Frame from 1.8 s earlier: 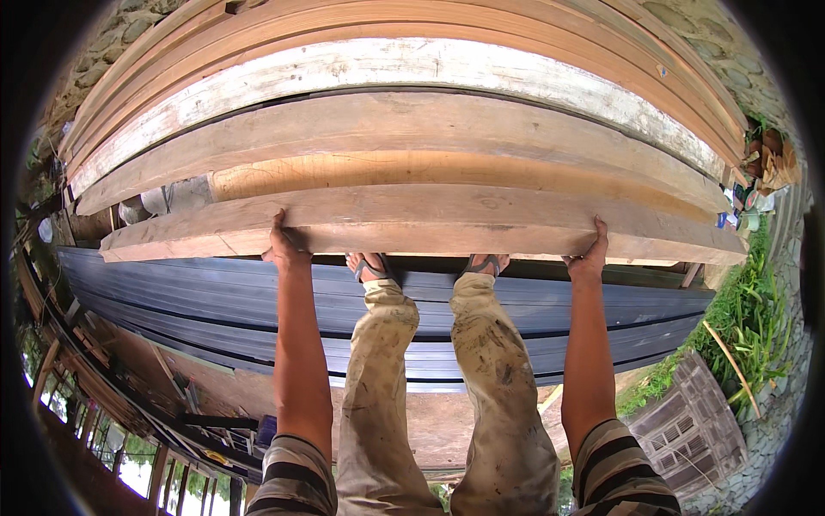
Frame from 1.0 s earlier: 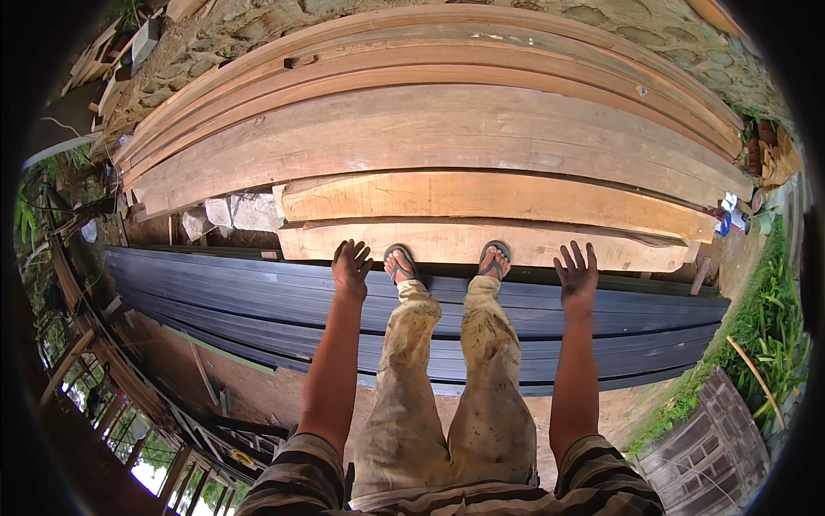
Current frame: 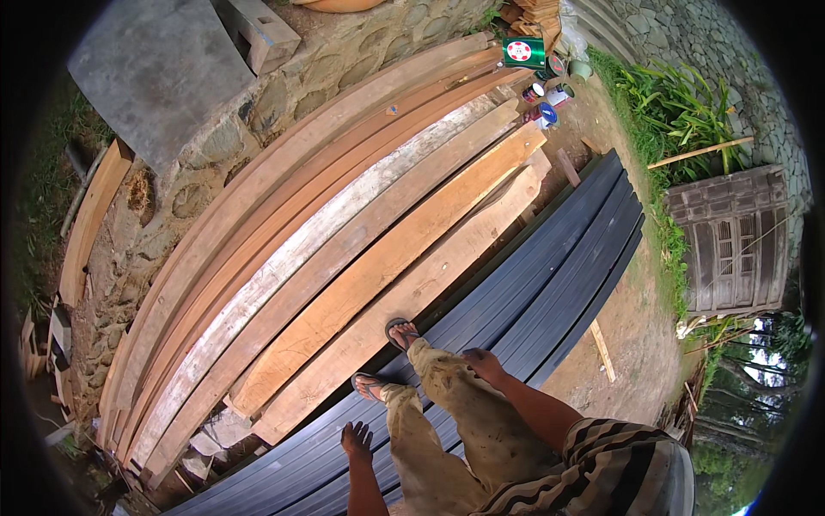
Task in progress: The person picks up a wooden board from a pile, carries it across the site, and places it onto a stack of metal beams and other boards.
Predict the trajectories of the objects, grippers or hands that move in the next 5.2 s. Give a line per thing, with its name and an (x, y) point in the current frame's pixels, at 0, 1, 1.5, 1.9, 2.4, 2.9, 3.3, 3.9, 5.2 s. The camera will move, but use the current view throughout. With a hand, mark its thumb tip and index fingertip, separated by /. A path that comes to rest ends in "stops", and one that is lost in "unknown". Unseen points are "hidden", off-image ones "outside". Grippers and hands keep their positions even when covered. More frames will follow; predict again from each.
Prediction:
green paint can with open lid: (523, 53) (523, 53) (523, 53) (523, 53) (523, 53) (496, 52) (523, 50) (529, 95) (520, 102)
long screwdriver with greenish handle: hidden (415, 96) (415, 96) (415, 96) (415, 96) (423, 104) (481, 61) (517, 55) (531, 54)
left hand: (346, 423)/(349, 421) (455, 299)/(445, 306) (458, 211)/(452, 220) (452, 211)/(446, 222) (458, 131)/(450, 133) (410, 107)/(410, 103) (466, 64)/(471, 55) (516, 55)/(520, 56) (522, 44)/(512, 39)
right hand: (463, 356)/(466, 354) (598, 260)/(594, 265) (609, 240)/(606, 248) (597, 178)/(596, 181) (497, 83)/(508, 78) (495, 74)/(503, 62) (536, 64)/(537, 62) (537, 107)/(539, 111) (551, 164)/(549, 168)

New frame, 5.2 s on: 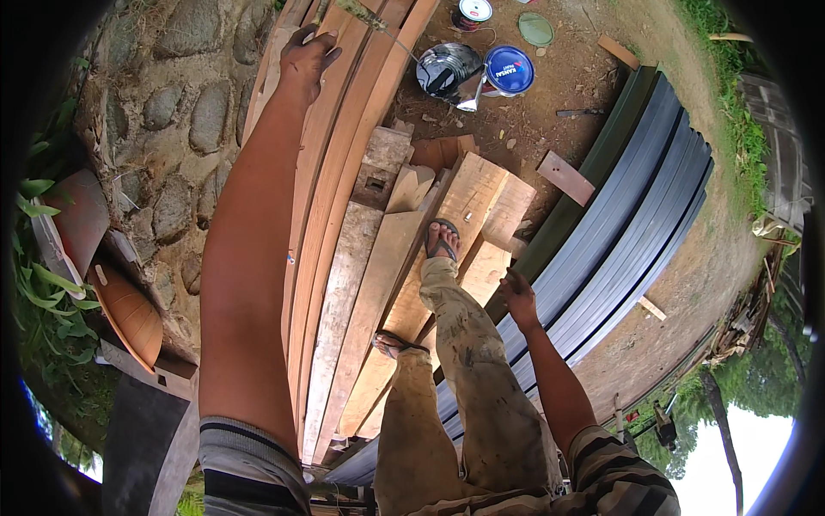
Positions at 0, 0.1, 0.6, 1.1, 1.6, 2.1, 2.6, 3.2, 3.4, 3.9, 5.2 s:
short light wooden board: (480, 277) (480, 277) (480, 277) (480, 277) (480, 277) (480, 277) (417, 326) (420, 334) (421, 349) (330, 300) (330, 300)
left hand: (334, 37)/(315, 29) (336, 60)/(317, 52) (372, 377)/(365, 366) (404, 448)/(405, 445) (464, 454)/(465, 449) (422, 431)/(426, 422) (391, 398)/(400, 388) (387, 408)/(394, 402) (386, 416)/(393, 411) (351, 415)/(354, 407) (474, 491)/(478, 483)
right hand: (504, 282)/(508, 271) (519, 288)/(522, 279) (530, 403)/(531, 398) (555, 412)/(553, 407) (566, 382)/(569, 372) (481, 351)/(486, 338) (442, 329)/(449, 315) (438, 338)/(445, 324) (436, 352)/(442, 338) (369, 382)/(376, 359) (396, 464)/(400, 453)

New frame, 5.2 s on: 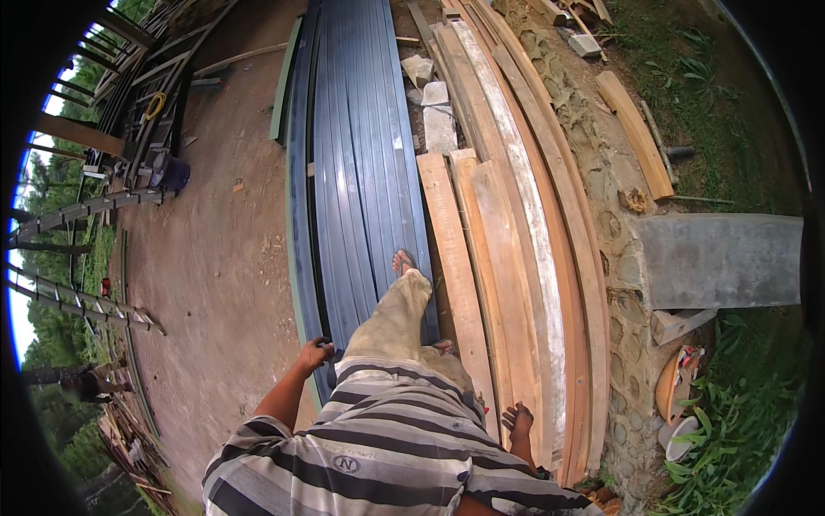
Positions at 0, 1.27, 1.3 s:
left hand: (332, 343)/(329, 340) (300, 265)/(301, 268) (300, 260)/(302, 263)
right hand: (520, 402)/(516, 404) (528, 260)/(528, 268) (527, 260)/(527, 268)

